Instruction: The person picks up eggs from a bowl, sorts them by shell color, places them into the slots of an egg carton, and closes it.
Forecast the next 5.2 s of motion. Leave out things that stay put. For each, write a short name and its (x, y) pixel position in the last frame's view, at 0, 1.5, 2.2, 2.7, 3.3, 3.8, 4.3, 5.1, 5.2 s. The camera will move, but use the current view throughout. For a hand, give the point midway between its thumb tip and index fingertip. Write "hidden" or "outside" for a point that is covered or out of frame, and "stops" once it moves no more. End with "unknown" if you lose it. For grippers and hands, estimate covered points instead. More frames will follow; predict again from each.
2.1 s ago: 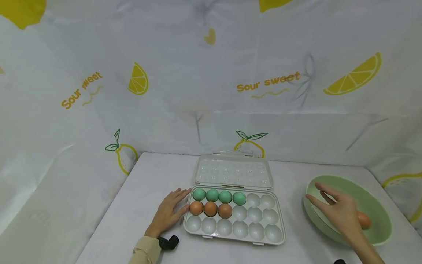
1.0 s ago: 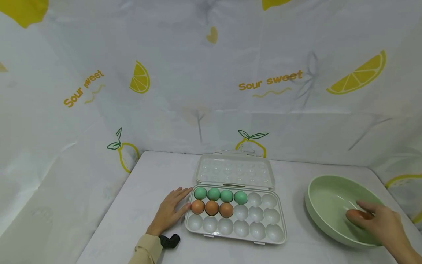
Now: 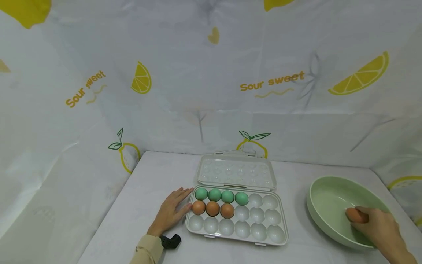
brown egg: (356, 215) (339, 196) (311, 187) (282, 189) (257, 198) (245, 207) (242, 211) stops
right hand: (363, 219) (344, 195) (316, 187) (286, 189) (261, 199) (246, 209) (243, 213) (244, 213) (249, 211)

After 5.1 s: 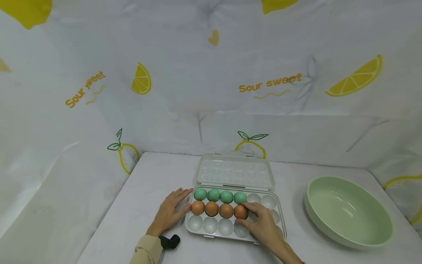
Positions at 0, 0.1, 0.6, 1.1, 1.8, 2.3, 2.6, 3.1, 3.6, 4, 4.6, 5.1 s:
white plastic egg carton with hinged lid: (235, 199) (235, 199) (235, 199) (235, 199) (235, 199) (235, 196) (235, 193) (236, 196) (236, 209) (236, 210) (235, 214) (234, 215)
left hand: (196, 198) (196, 198) (196, 198) (196, 198) (197, 185) (199, 184) (198, 182) (198, 184) (198, 189) (194, 187) (199, 212) (203, 220)
right hand: (243, 213) (248, 211) (279, 192) (283, 194) (282, 192) (282, 191) (283, 190) (287, 186) (284, 187) (287, 193) (275, 221) (272, 231)

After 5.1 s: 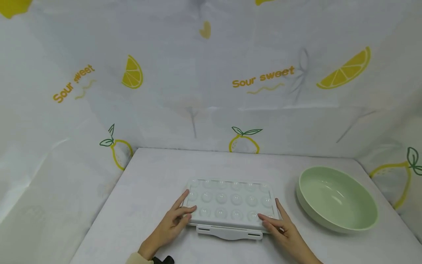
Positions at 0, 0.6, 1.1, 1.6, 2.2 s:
left hand: (199, 213) (206, 222) stops
right hand: (266, 221) (261, 227) stops

